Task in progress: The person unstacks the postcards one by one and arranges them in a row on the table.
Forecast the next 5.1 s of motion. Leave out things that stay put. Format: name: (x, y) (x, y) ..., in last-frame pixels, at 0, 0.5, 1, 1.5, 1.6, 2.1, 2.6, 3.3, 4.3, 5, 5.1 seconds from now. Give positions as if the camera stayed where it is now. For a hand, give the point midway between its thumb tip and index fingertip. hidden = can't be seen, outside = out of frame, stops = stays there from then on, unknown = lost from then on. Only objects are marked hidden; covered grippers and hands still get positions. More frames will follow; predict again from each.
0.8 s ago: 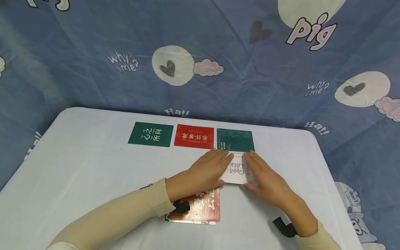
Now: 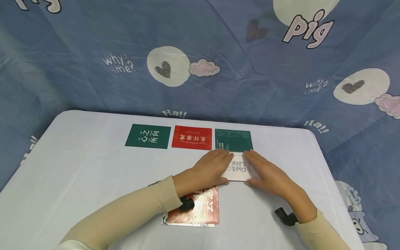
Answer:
orange postcard with white characters: (194, 206) (194, 206) (194, 206) (194, 206) (194, 206) (192, 206) (192, 207) (191, 185) (191, 168) stops
left hand: (225, 167) (225, 168) (220, 166) (199, 185) (193, 191) (174, 206) (175, 208) (174, 185) (175, 168) (173, 169) (172, 171)
right hand: (239, 167) (239, 167) (231, 171) (208, 201) (205, 204) (203, 208) (203, 208) (202, 187) (200, 170) (202, 173) (203, 175)

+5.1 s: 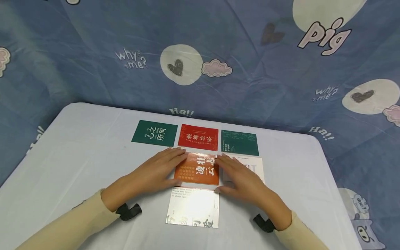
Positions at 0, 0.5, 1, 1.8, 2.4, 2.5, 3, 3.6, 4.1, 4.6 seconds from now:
white postcard with green characters: (193, 206) (193, 206) (193, 206) (192, 206) (191, 206) (190, 204) (183, 192) (163, 172) (149, 166) (145, 164)
left hand: (179, 170) (175, 200) (175, 208) (175, 206) (174, 206) (173, 204) (164, 192) (147, 173) (134, 165) (130, 164)
right hand: (209, 175) (205, 206) (205, 211) (206, 210) (205, 209) (204, 208) (197, 194) (177, 174) (163, 169) (158, 168)

